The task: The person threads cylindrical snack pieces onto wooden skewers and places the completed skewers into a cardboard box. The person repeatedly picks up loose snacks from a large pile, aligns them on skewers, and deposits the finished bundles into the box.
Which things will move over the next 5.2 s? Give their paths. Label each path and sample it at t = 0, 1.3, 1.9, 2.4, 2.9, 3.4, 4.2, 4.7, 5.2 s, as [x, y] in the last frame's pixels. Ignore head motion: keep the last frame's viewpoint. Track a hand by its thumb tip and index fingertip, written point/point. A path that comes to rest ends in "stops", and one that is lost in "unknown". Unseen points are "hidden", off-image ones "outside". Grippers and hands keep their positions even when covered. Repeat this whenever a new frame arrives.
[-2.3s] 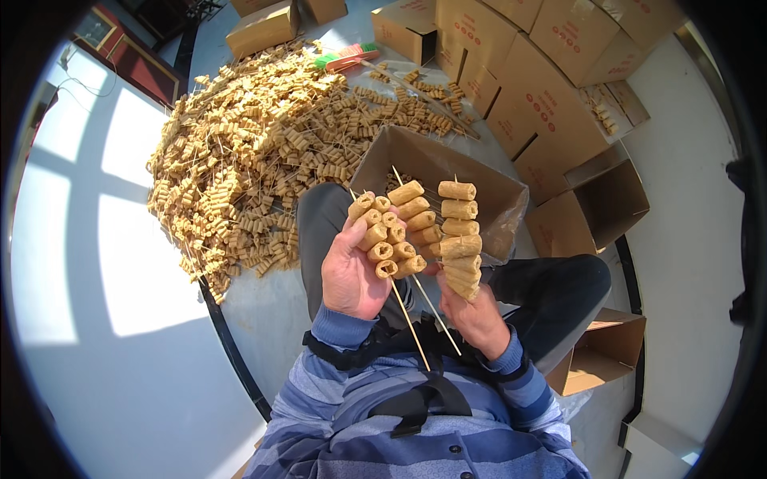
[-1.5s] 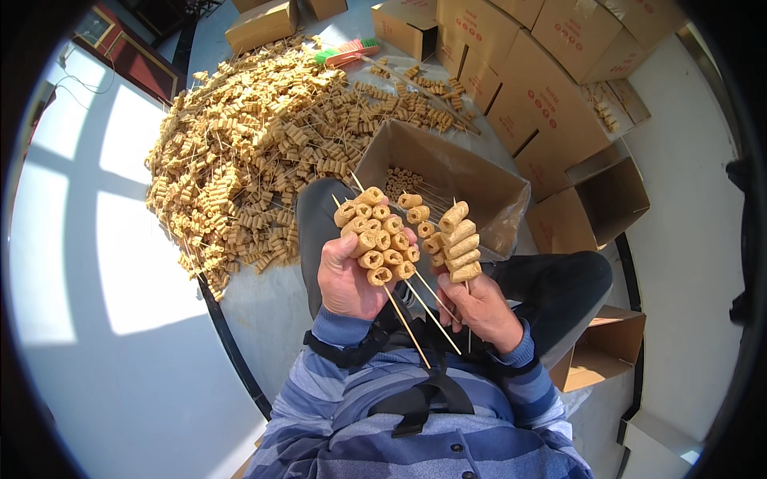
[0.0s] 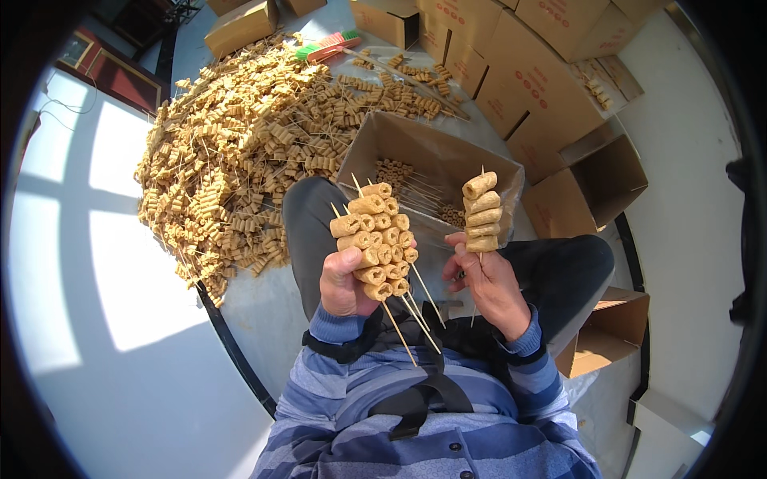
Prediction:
bundle of snack skewers: [376, 242] [392, 246] [409, 258] [399, 251] [400, 256] [391, 239] [355, 233] [288, 209] [271, 209]
single skewer of snack rolls: [482, 213] [423, 232] hidden hidden hidden [406, 235] [491, 229] [421, 275] [415, 276]
left hand: [348, 254]/[388, 210] [365, 249]/[407, 199] [389, 273]/[429, 222] [375, 260]/[407, 208] [375, 262]/[411, 214] [356, 245]/[399, 198] [333, 237]/[348, 191] [267, 216]/[284, 181] [240, 220]/[278, 183]
right hand: [460, 244]/[449, 244] [414, 286]/[425, 266] [445, 206]/[447, 197] [428, 300]/[434, 293] [424, 307]/[432, 302] [428, 293]/[440, 292] [514, 270]/[505, 276] [430, 292]/[434, 298] [409, 283]/[418, 300]

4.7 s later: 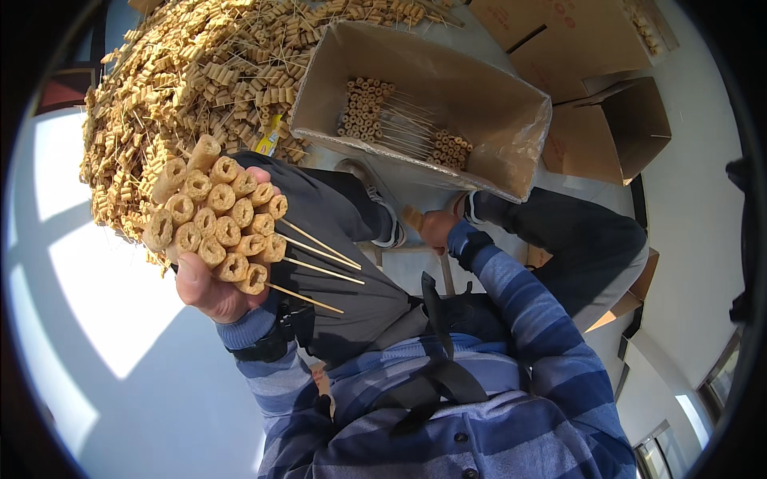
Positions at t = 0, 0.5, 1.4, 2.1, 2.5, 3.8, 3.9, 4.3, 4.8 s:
bundle of snack skewers: [216, 218] [198, 213] [202, 201] [331, 256] [362, 279] [410, 177] [427, 138] [451, 134] [465, 144]
single skewer of snack rolls: [413, 218] [406, 216] [406, 216] [384, 194] [400, 235] hidden hidden hidden hidden
left hand: [180, 262]/[205, 165] [158, 258]/[205, 161] [162, 258]/[212, 153] [291, 299]/[332, 199] [333, 331]/[379, 221] [439, 230]/[391, 124] [465, 205]/[399, 86] [437, 160]/[443, 103] [453, 162]/[459, 127]
right hand: [426, 238]/[432, 245] [400, 225]/[412, 245] [395, 223]/[405, 233] [395, 252]/[386, 211] [417, 278]/[396, 253] [430, 276]/[455, 164] [454, 270]/[475, 167] [469, 218]/[473, 182] [480, 198]/[471, 176]

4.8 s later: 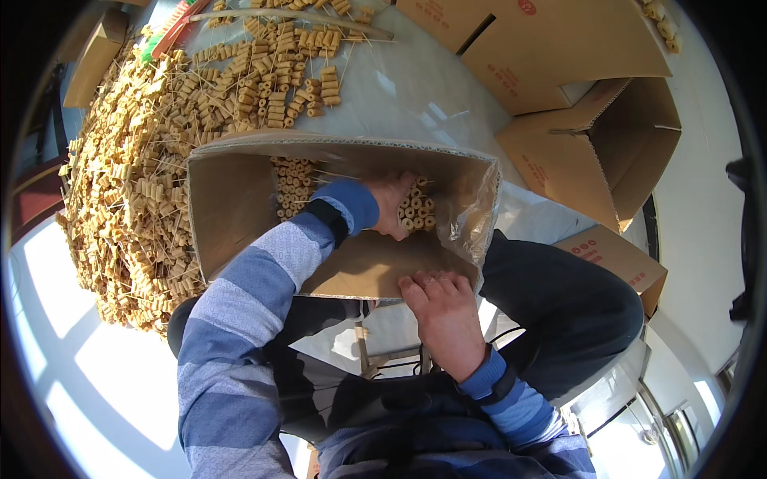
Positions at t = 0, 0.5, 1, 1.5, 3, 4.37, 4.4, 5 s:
bundle of snack skewers: [415, 206] [410, 186] [410, 180] [404, 178] [395, 175] stops
open cardboard box with plastic lining: [342, 218] [342, 218] [341, 223] [338, 223] [335, 220] [326, 214] stops
left hand: [401, 237]/[407, 180] [398, 197]/[426, 159] [398, 185]/[424, 161] [399, 180]/[417, 158] [401, 174]/[405, 162] [415, 303]/[417, 289] [416, 303]/[418, 290] [409, 300]/[412, 293]
right hand: [422, 304]/[407, 281] [416, 308]/[403, 285] [410, 317]/[400, 291] [411, 316]/[399, 290] [411, 312]/[400, 287] [484, 190]/[503, 198] [481, 196]/[501, 204] [493, 183]/[505, 194]

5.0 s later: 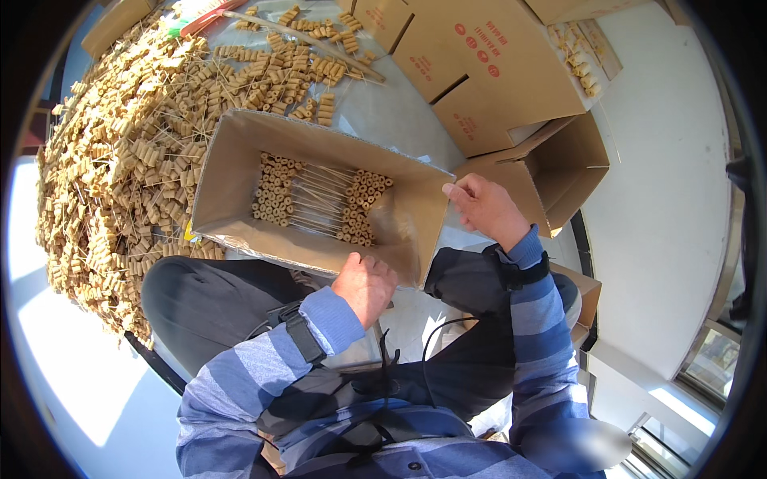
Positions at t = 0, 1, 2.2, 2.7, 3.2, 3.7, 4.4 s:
open cardboard box with plastic lining: [321, 196] [323, 198] [371, 206] [391, 211] [355, 205] [351, 204] [335, 206]
clear plastic box liner: [429, 218] [428, 220] [397, 206] [387, 219] [393, 218] [401, 216] [417, 217]
left hand: [377, 285]/[380, 279] [377, 287]/[384, 281] [425, 229]/[409, 227] [434, 179]/[450, 162] [408, 168]/[427, 161] [416, 171]/[436, 153] [419, 197]/[422, 182]
right hand: [454, 187]/[461, 199] [457, 172]/[457, 180] [434, 193]/[427, 189] [415, 206]/[416, 191] [426, 195]/[424, 198] [441, 186]/[441, 192] [444, 183]/[445, 191]

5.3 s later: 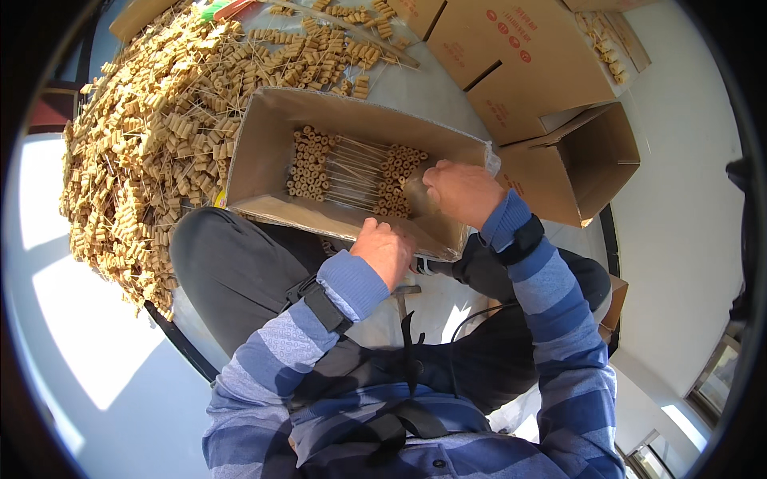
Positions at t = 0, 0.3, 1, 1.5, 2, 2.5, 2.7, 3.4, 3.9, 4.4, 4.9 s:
open cardboard box with plastic lining: [355, 171] [345, 167] [345, 173] [370, 159] [362, 157] [360, 155] [349, 155] [362, 166] [407, 173] [384, 172] [382, 171]
clear plastic box liner: [477, 180] [488, 198] [439, 214] [458, 197] [446, 193] [446, 193] [434, 193] [416, 200] [447, 208] [436, 213] [438, 209]
left hand: [397, 257]/[401, 248] [407, 265]/[407, 258] [375, 254]/[378, 251] [369, 210]/[379, 197] [350, 218]/[356, 209] [341, 221]/[353, 210] [327, 221]/[347, 214] [361, 242]/[368, 215] [448, 183]/[454, 162] [442, 172]/[449, 152] [443, 174]/[462, 152]
right hand: [436, 187]/[435, 183] [419, 208]/[421, 202] [458, 200]/[476, 200] [437, 243]/[430, 244] [456, 206]/[447, 204] [468, 192]/[457, 197] [435, 211]/[435, 205] [433, 187]/[425, 187] [490, 184]/[482, 187] [472, 181]/[456, 186] [477, 155]/[466, 159]

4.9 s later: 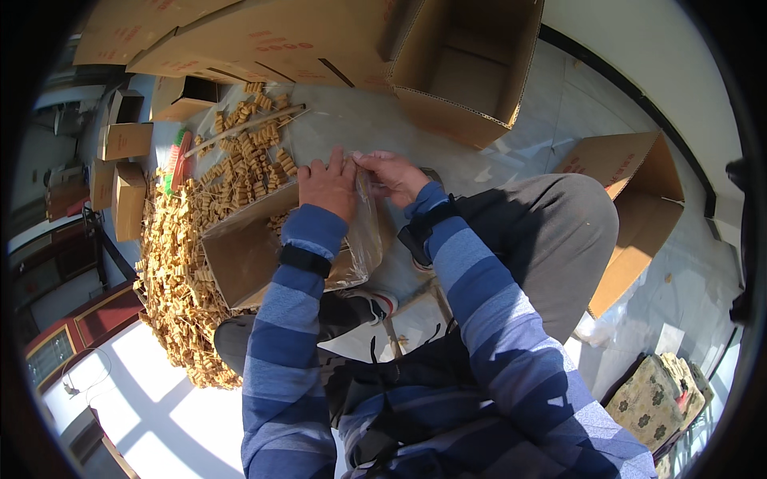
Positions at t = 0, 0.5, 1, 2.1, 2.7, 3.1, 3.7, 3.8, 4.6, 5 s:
open cardboard box with plastic lining: [290, 237] [287, 238] [281, 244] [284, 241] [279, 241] [283, 252] [278, 255] [276, 254] [264, 260] [271, 260]
clear plastic box liner: [366, 222] [371, 221] [372, 214] [364, 215] [361, 216] [380, 209] [410, 203] [409, 201] [412, 199] [403, 218]
left hand: [349, 190]/[349, 159] [359, 195]/[353, 180] [314, 222]/[309, 208] [329, 165]/[326, 166] [320, 175]/[310, 165] [358, 304]/[344, 275] [365, 296]/[368, 284] [362, 297]/[365, 285] [340, 285]/[340, 280] [337, 280]/[340, 273]
right hand: [360, 150]/[355, 162] [363, 153]/[357, 159] [355, 151]/[353, 163] [335, 150]/[341, 163] [338, 148]/[344, 160] [374, 137]/[373, 153] [403, 206]/[398, 209] [403, 203]/[395, 205] [419, 203]/[405, 208] [419, 233]/[417, 227]

